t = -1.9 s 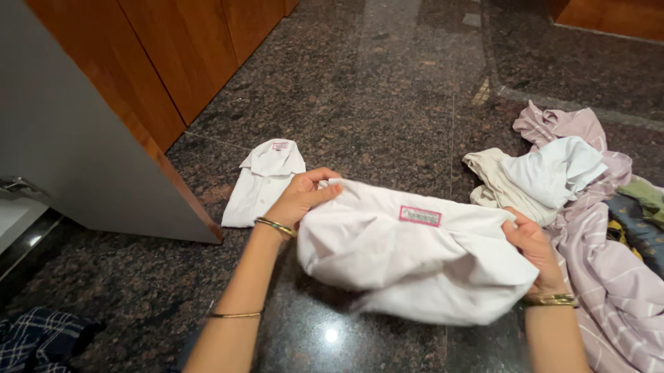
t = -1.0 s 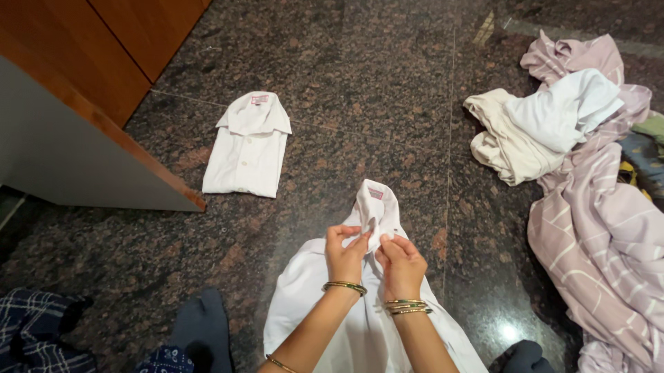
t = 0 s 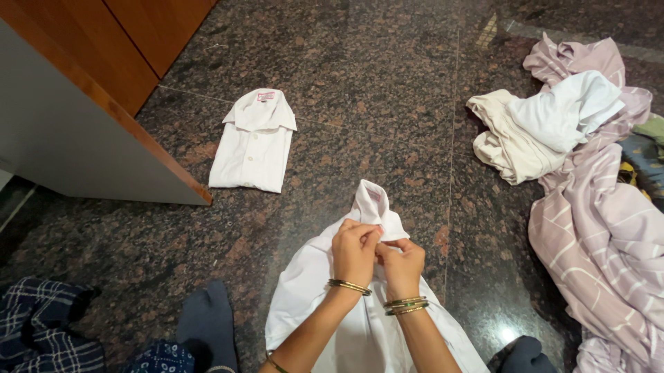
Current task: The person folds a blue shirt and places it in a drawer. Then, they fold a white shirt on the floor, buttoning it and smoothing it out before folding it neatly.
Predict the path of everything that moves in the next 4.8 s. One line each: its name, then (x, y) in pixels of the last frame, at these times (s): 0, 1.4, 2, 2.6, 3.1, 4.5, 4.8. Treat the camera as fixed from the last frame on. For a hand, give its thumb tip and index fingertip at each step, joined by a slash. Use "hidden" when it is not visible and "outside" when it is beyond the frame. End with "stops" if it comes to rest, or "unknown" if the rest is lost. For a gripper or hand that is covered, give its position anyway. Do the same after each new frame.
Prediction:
white short-sleeved button-up shirt: (371, 298) (370, 297) (366, 298) (362, 303) stops
left hand: (379, 232)/(377, 228) (370, 229)/(368, 228) (368, 229)/(372, 230) (367, 235)/(365, 237) (368, 234)/(362, 235) (377, 226)/(379, 225) (379, 226)/(378, 225)
right hand: (378, 243)/(379, 243) (379, 241)/(379, 235) (376, 239)/(379, 234) (379, 243)/(377, 233) (379, 245)/(373, 233) (389, 234)/(390, 229) (389, 233)/(390, 228)

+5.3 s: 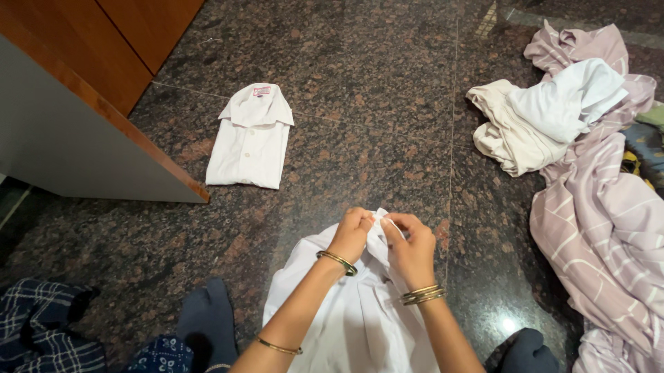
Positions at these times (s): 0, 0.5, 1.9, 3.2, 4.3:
white short-sleeved button-up shirt: (361, 300) (362, 299) (359, 303) (375, 174) (378, 189)
left hand: (370, 219)/(372, 223) (374, 223)/(375, 228) (372, 228)/(351, 221) (304, 155)/(296, 148) (337, 172)/(344, 144)
right hand: (385, 225)/(386, 221) (383, 233)/(387, 225) (381, 240)/(381, 232) (452, 176)/(468, 177) (479, 150)/(485, 146)

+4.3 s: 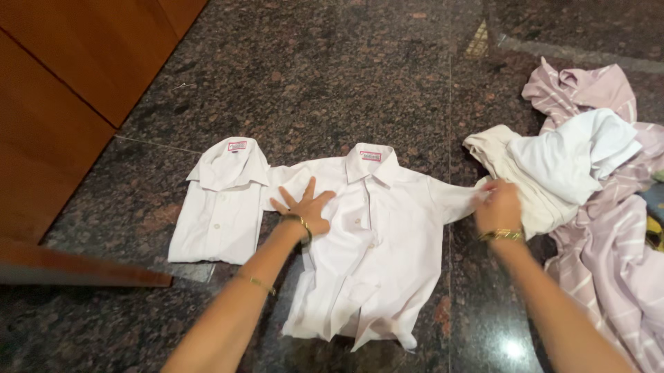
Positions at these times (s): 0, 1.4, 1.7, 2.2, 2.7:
white short-sleeved button-up shirt: (368, 243) (372, 262) (368, 287) (363, 285) (364, 283)
left hand: (322, 227)/(330, 195) (353, 352)/(358, 341) outside/(337, 369) (356, 220)/(371, 201) (364, 210)/(362, 202)
right hand: (477, 199)/(484, 195) (407, 345)/(397, 327) (383, 344)/(385, 339) (373, 266)/(374, 256) (367, 274)/(369, 275)

